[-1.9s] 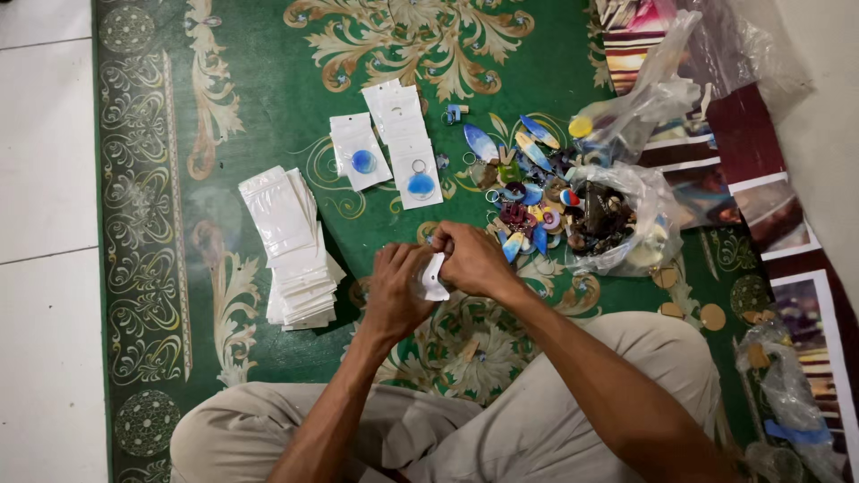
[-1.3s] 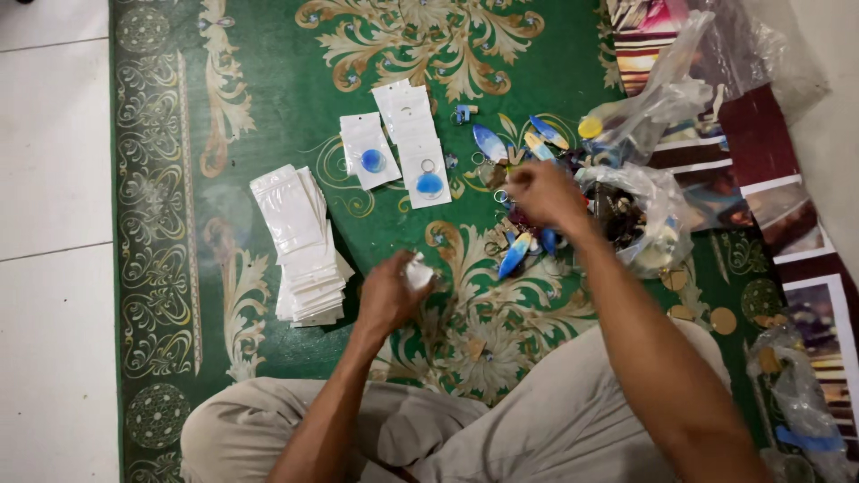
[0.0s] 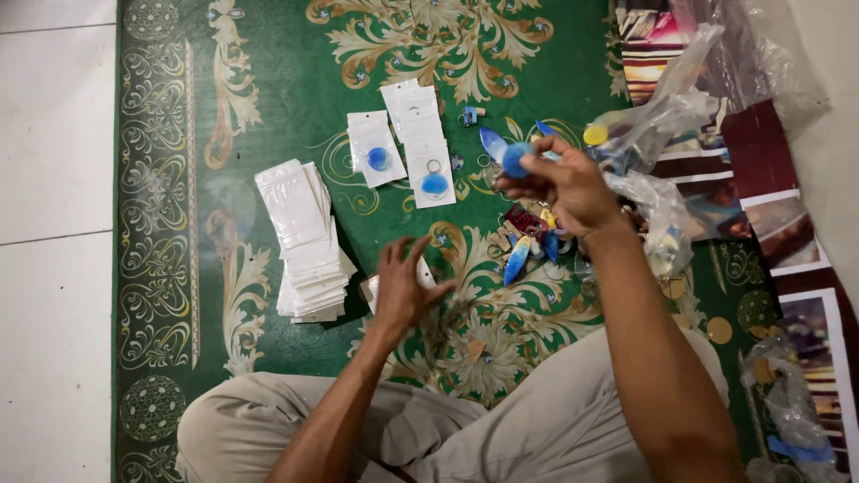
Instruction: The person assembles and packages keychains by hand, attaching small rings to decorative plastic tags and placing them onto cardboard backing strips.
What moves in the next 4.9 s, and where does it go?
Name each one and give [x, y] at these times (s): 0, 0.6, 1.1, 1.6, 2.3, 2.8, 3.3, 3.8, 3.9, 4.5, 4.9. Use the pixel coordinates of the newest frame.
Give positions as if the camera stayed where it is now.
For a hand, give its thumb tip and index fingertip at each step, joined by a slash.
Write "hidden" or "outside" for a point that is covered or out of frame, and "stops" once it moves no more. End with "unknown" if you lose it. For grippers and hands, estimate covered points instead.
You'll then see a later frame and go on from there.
round blue keychain: [517, 160] [453, 214] [426, 234] [421, 247] [430, 233] [427, 222] [426, 224] [425, 234] [425, 236] [425, 246] [425, 247]
left hand: [457, 294]/[430, 240] [410, 230]/[421, 222] [429, 241]/[424, 227] [408, 223]/[414, 249] [419, 234]/[415, 231] [417, 234]/[414, 216] [412, 228]/[409, 206] [411, 227]/[407, 216] [411, 226]/[407, 219] [415, 229]/[411, 224] [416, 228]/[413, 225]
right hand: [527, 162]/[528, 157] [465, 213]/[463, 210] [442, 236]/[443, 236] [445, 242]/[445, 253] [444, 239]/[437, 231] [443, 236]/[445, 204] [451, 229]/[442, 213] [444, 248]/[442, 209] [444, 251]/[440, 212] [443, 264]/[432, 222] [444, 265]/[433, 223]

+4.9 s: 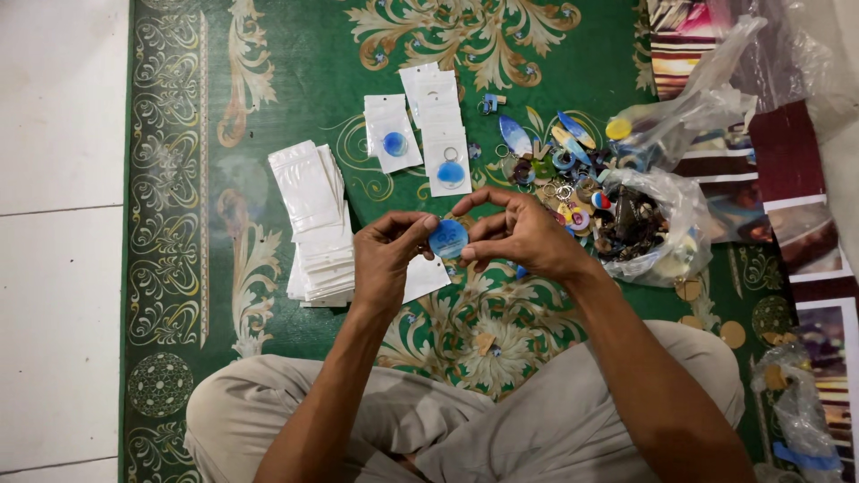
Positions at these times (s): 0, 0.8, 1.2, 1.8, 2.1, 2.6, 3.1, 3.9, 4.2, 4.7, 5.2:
round blue keychain: [448, 239] [456, 233] [461, 218] [475, 216] [460, 242] [463, 229] [458, 235] [457, 232] [460, 230] [459, 230] [450, 222]
left hand: [435, 218]/[432, 214] [444, 232]/[435, 211] [464, 245]/[476, 247] [448, 230]/[444, 219] [443, 230]/[439, 215] [453, 233]/[449, 212] [463, 243]/[456, 220] [449, 240]/[449, 210] [450, 237]/[447, 202] [442, 236]/[441, 200] [443, 224]/[440, 222]
right hand: [463, 257]/[452, 213] [458, 244]/[448, 222] [467, 220]/[469, 218] [479, 215]/[460, 193] [461, 249]/[454, 227] [450, 234]/[449, 221] [444, 237]/[443, 227] [457, 238]/[454, 231] [455, 235]/[451, 228] [453, 231]/[448, 222] [457, 236]/[445, 216]

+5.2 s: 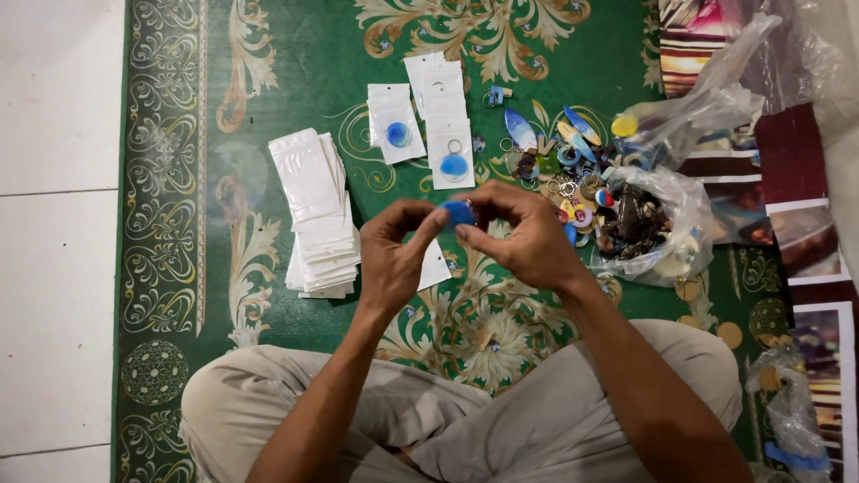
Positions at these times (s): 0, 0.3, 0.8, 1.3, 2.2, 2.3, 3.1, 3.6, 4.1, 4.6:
white plastic zip pouch: [429, 271] [429, 271] [429, 271] [429, 271] [429, 271] [429, 271] [411, 268] [430, 263] stops
round blue keychain: [456, 215] [448, 223] [468, 246] [481, 247] [480, 242] [480, 244] [479, 200] [476, 207] [457, 236] [444, 265]
left hand: [449, 217]/[446, 214] [442, 213]/[442, 207] [467, 253]/[476, 221] [471, 267]/[474, 223] [480, 260]/[475, 213] [481, 255]/[481, 228] [443, 294]/[426, 236] [447, 257]/[446, 228] [429, 233]/[471, 240] [431, 232]/[453, 243]
right hand: [463, 229]/[452, 208] [479, 214]/[475, 197] [500, 187]/[478, 180] [499, 186]/[477, 181] [494, 183]/[477, 177] [496, 181]/[479, 174] [483, 199]/[484, 194] [485, 203]/[481, 193] [466, 231]/[457, 219] [465, 254]/[453, 249]

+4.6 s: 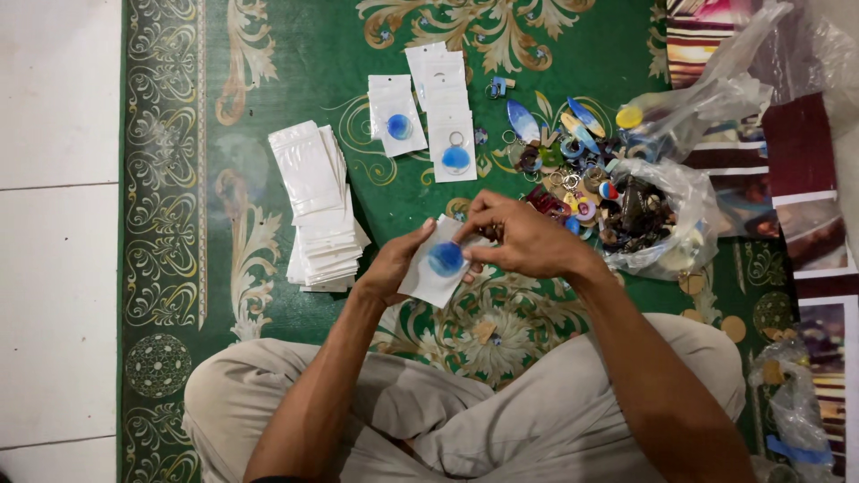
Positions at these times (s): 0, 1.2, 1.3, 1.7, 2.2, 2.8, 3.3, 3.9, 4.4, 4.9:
white plastic zip pouch: [436, 263] [451, 252] [449, 250] [443, 251] [442, 247] [440, 242] [435, 241] [434, 241] [423, 185] [399, 141]
round blue keychain: [446, 259] [442, 263] [441, 265] [435, 271] [434, 265] [432, 259] [432, 257] [439, 258] [422, 201] [405, 159]
left hand: [433, 225]/[455, 236] [463, 260]/[457, 260] [460, 256]/[456, 257] [461, 262]/[452, 258] [449, 226]/[448, 237] [435, 216]/[443, 221] [433, 218]/[436, 220] [436, 216]/[435, 219] [377, 183]/[349, 171] [316, 189]/[284, 189]
right hand: [467, 248]/[455, 243] [469, 258]/[455, 248] [468, 254]/[455, 242] [461, 247]/[454, 230] [460, 233]/[459, 227] [455, 238]/[451, 229] [447, 231]/[451, 228] [448, 218]/[453, 221] [443, 168]/[447, 167] [415, 123]/[415, 104]

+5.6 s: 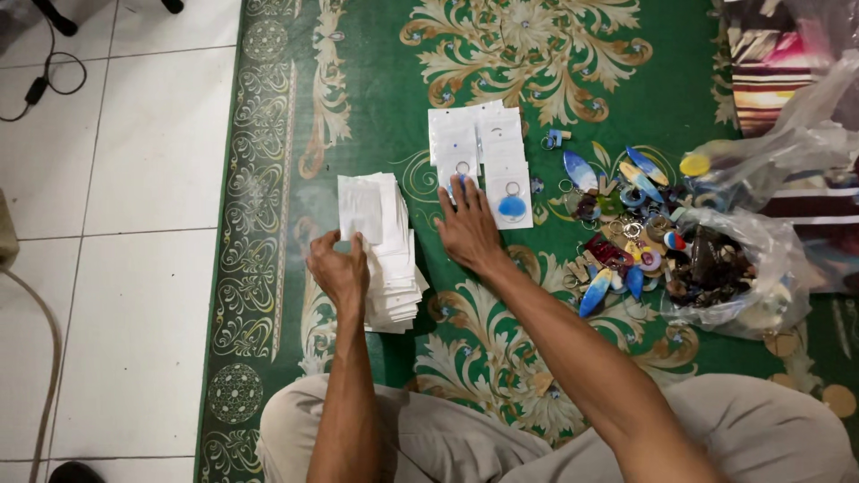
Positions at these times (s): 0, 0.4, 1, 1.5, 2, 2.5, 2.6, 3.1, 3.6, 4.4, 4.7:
white plastic zip pouch: [360, 212] [392, 194] [512, 243] [528, 240] [509, 278] [508, 276] [506, 273] [521, 246] [510, 260] [482, 269] [487, 256]
left hand: [356, 238]/[342, 236] [385, 222]/[385, 222] [477, 256]/[478, 244] [505, 282]/[483, 226] [517, 304]/[505, 239] [525, 300]/[500, 243] [522, 299]/[499, 244] [527, 290]/[484, 237] [499, 269]/[499, 266] [487, 275]/[487, 277] [486, 269]/[493, 273]
right hand: [436, 221]/[440, 190] [455, 207]/[456, 186] [553, 253]/[542, 243] [559, 238]/[568, 210] [511, 273]/[517, 275] [506, 278]/[512, 284] [504, 278]/[510, 282] [508, 271]/[518, 276] [501, 283]/[513, 288] [493, 272]/[493, 276] [494, 273]/[494, 269]

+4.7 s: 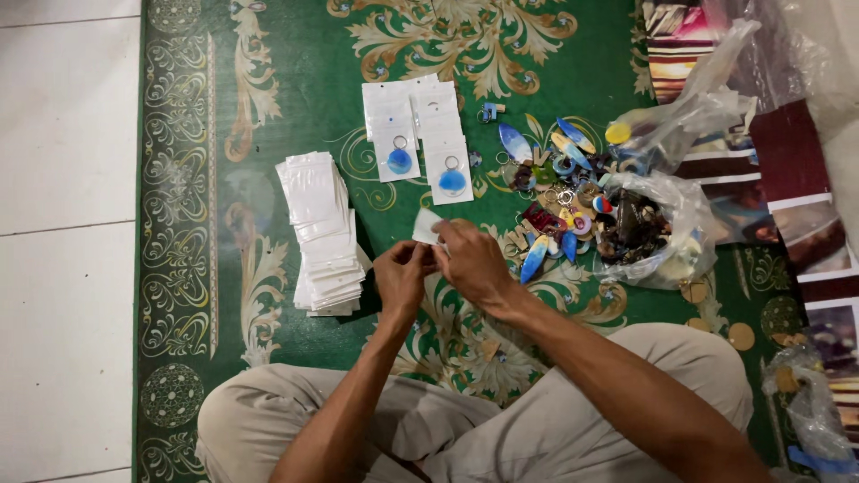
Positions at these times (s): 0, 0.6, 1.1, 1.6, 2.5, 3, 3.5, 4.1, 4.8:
white plastic zip pouch: [427, 228] [421, 235] [425, 237] [426, 240] [440, 255] [451, 261] [442, 256] [448, 258] [429, 250]
left hand: [427, 242]/[435, 245] [419, 244]/[419, 254] [422, 250]/[417, 238] [426, 249]/[423, 223] [455, 271]/[440, 228] [455, 288]/[456, 248] [451, 265]/[450, 226] [459, 269]/[462, 229] [445, 261]/[434, 216]
right hand: [434, 244]/[435, 240] [432, 248]/[430, 244] [439, 245]/[437, 238] [439, 248]/[441, 237] [445, 253]/[452, 243] [441, 276]/[447, 266] [446, 251]/[452, 243] [442, 269]/[446, 250] [460, 228]/[462, 224]

